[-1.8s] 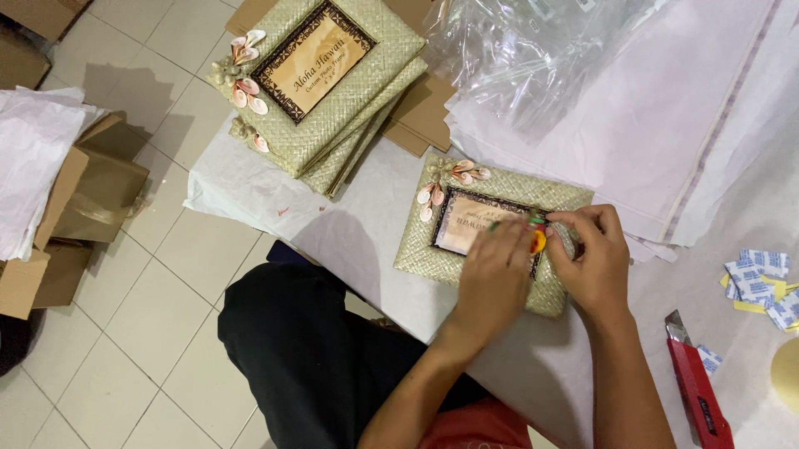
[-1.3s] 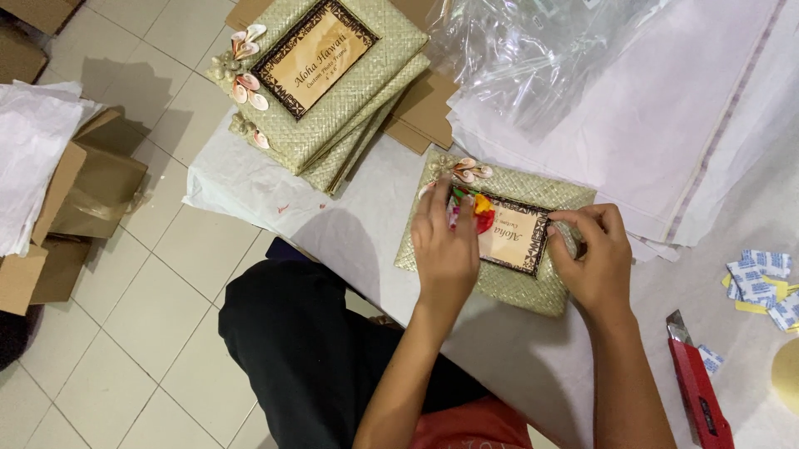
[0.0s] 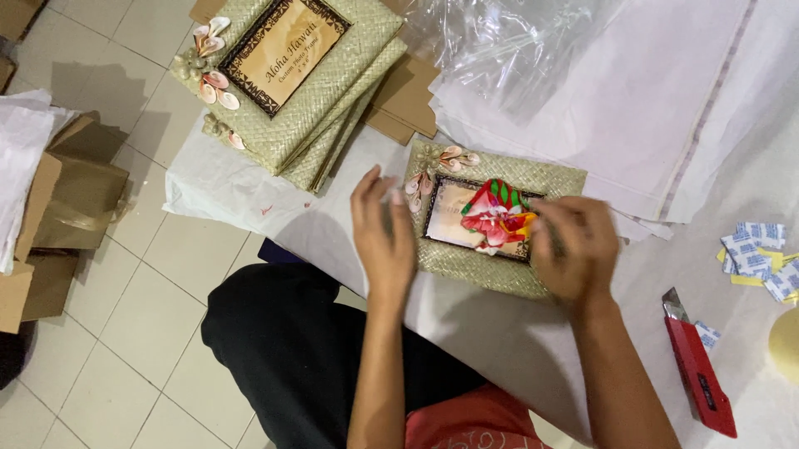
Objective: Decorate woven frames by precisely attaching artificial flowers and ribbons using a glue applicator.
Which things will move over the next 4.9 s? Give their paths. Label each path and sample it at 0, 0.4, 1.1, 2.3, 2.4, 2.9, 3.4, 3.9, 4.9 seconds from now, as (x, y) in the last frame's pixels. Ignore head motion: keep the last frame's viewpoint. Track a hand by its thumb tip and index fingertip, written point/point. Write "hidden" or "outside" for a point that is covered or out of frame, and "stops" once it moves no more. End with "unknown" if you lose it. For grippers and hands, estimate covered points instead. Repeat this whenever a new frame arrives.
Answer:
colorful floral cloth: (498, 216) (511, 202) (521, 206) (454, 203) (457, 202) (454, 207) (457, 205) (458, 201) (517, 201)
left hand: (396, 196)/(394, 177) (414, 196)/(412, 168) (422, 198)/(425, 173) (419, 209)/(422, 188) (421, 207)/(422, 187) (423, 209)/(427, 188) stops
right hand: (538, 221)/(535, 204) (490, 238)/(491, 207) (508, 232)/(514, 217) (462, 208)/(454, 195) (463, 203)/(456, 196) (466, 205)/(461, 200) (464, 216)/(454, 215) (463, 213)/(456, 203) (523, 209)/(518, 206)

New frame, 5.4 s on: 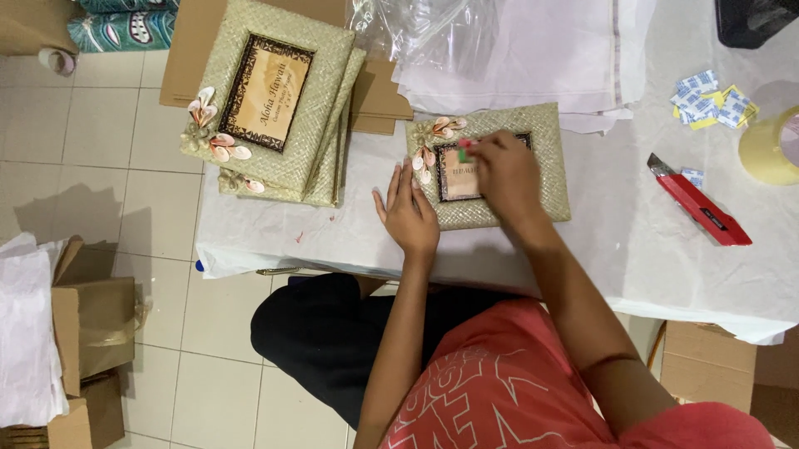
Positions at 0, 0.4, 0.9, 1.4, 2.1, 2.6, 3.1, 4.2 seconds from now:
colorful floral cloth: (467, 150) (504, 173) (442, 183) (516, 190) (530, 189) (426, 209) (528, 194) (438, 208)
left hand: (413, 185)/(410, 164) (414, 184)/(409, 163) (414, 184)/(409, 164) (415, 184)/(413, 163) (466, 234)/(424, 178) (438, 223)/(421, 178) (460, 232)/(420, 180) (452, 231)/(416, 179)
right hand: (475, 154)/(468, 155) (506, 182)/(503, 184) (450, 196)/(448, 197) (527, 200)/(519, 199) (541, 204)/(538, 201) (426, 220)/(420, 215) (539, 209)/(533, 196) (456, 202)/(435, 195)

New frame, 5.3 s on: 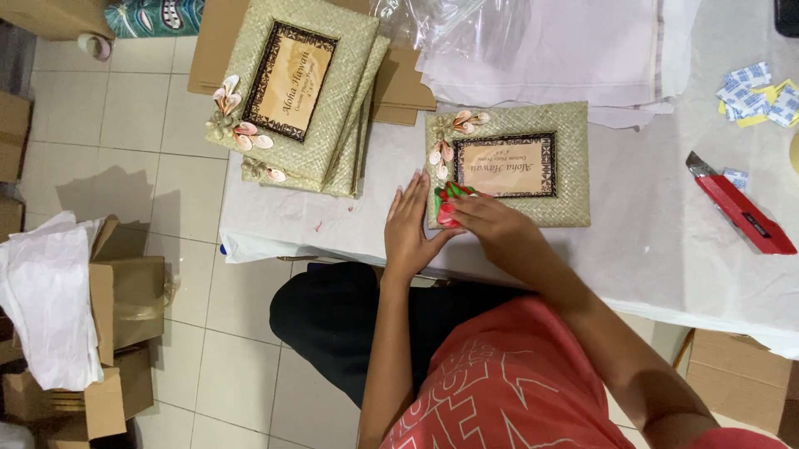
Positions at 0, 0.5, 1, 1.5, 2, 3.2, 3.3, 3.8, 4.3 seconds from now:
colorful floral cloth: (451, 203) (512, 197) (456, 203) (528, 209) (430, 216) (499, 203) (469, 204) (475, 206) (551, 213)
right hand: (472, 221)/(455, 215) (526, 209)/(517, 208) (471, 231)/(455, 214) (549, 228)/(537, 225) (429, 217)/(419, 200) (499, 216)/(489, 215) (470, 223)/(456, 216) (472, 222)/(471, 222) (554, 227)/(548, 212)

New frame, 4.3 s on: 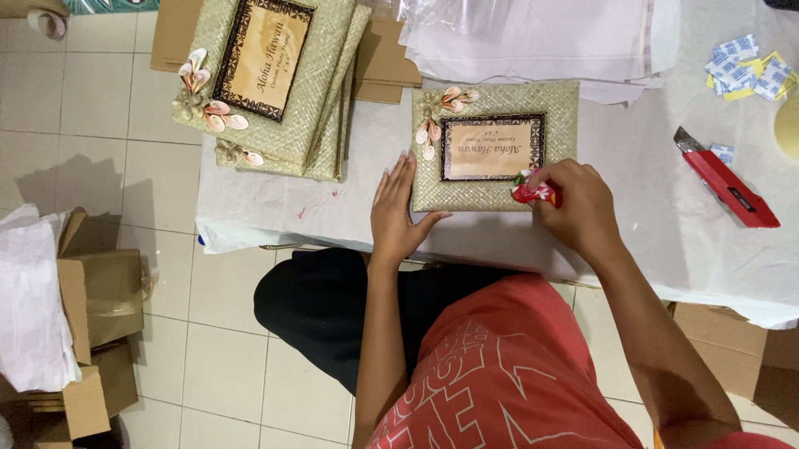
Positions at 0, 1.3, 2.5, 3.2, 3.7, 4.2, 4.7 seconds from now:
colorful floral cloth: (534, 190) (507, 205) (517, 144) (509, 169) (520, 143) (489, 182) (512, 138)
woven photo frame with shell flowers: (494, 147) (482, 154) (445, 162) (447, 167) (446, 170) (442, 169) (433, 164)
left hand: (451, 215)/(414, 157) (453, 216)/(410, 155) (447, 206)/(429, 178) (491, 243)/(487, 242) (495, 248)/(484, 243) (490, 242)/(480, 246) (491, 248)/(473, 239)
right hand: (537, 203)/(531, 188) (516, 215)/(506, 205) (526, 151)/(518, 143) (516, 169)/(506, 165) (522, 144)/(516, 133) (493, 186)/(492, 186) (507, 140)/(511, 128)

